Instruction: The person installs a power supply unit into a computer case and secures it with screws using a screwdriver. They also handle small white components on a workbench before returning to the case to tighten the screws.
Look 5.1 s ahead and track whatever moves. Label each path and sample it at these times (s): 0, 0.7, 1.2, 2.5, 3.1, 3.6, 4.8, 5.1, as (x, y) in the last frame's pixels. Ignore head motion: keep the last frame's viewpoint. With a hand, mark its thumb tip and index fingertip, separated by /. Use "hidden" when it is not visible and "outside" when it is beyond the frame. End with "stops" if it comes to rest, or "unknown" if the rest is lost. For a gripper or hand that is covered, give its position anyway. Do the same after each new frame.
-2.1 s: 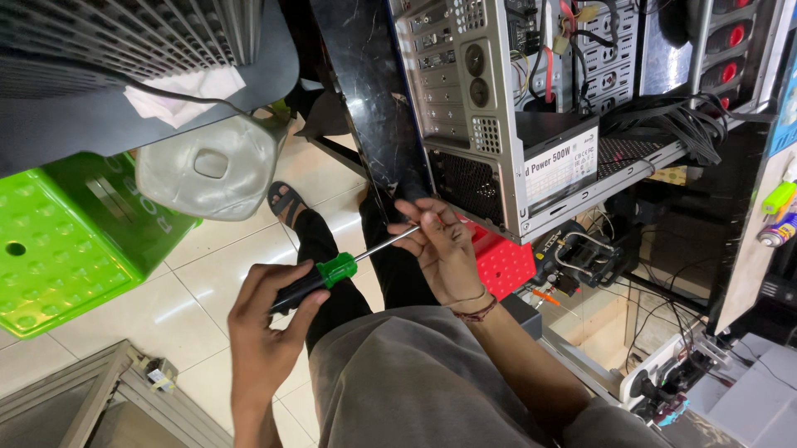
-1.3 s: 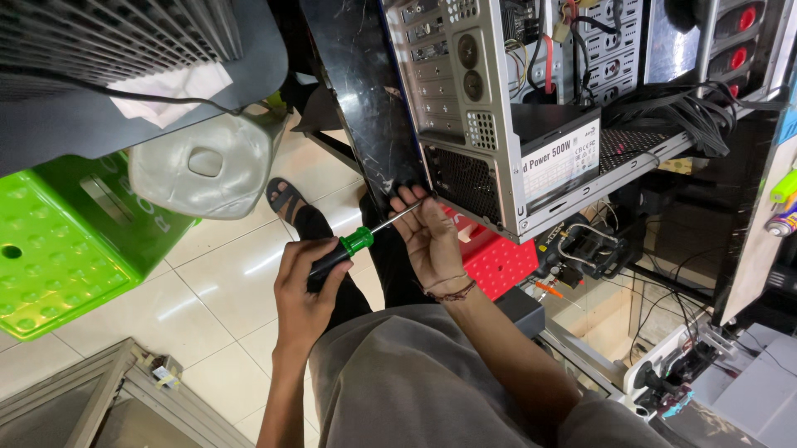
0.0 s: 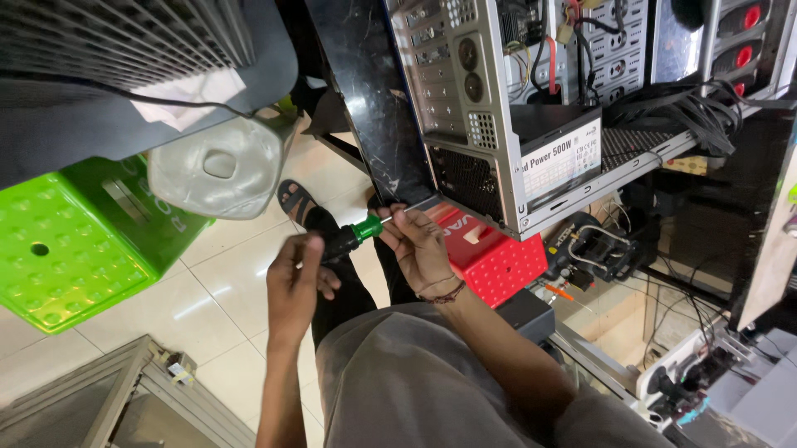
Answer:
green and black screwdriver: (366, 229) (361, 224) (358, 219) (356, 212) (357, 217) (355, 219) stops
left hand: (312, 240)/(325, 240) (315, 235)/(327, 245) (338, 248)/(296, 211) (312, 227)/(323, 247) (325, 253)/(313, 214) (319, 246)/(332, 223) (335, 259)/(320, 232) (334, 256)/(326, 242)
right hand: (398, 213)/(395, 211) (357, 226)/(351, 202) (352, 217)/(345, 202) (352, 220)/(347, 200) (361, 220)/(359, 226) (359, 218)/(350, 216) (352, 233)/(348, 222) (351, 224)/(348, 230)

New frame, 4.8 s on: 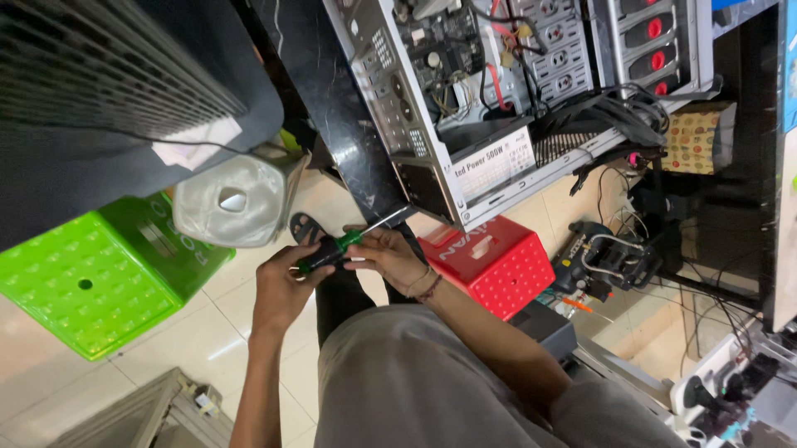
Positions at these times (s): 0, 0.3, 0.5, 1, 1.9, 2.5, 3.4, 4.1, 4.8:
green and black screwdriver: (350, 240) (349, 238) (351, 238) (338, 243) (467, 250) (633, 184) (658, 147) (658, 144) (738, 52)
bundle of black power cables: (608, 117) (608, 117) (608, 117) (608, 117) (608, 117) (610, 121) (573, 118) (547, 93) (506, 127)
left hand: (333, 269)/(319, 245) (332, 266)/(323, 253) (333, 264)/(323, 253) (319, 268)/(309, 248) (451, 286)/(442, 260) (562, 169)/(585, 142) (557, 124)/(557, 105) (481, 84)/(474, 58) (466, 115)/(467, 95)
right hand: (348, 246)/(345, 237) (348, 239)/(346, 245) (349, 237)/(348, 247) (337, 237)/(332, 237) (469, 243)/(445, 244) (609, 180)/(616, 181) (609, 165)/(662, 102) (633, 145)/(620, 104) (700, 57)/(721, 1)

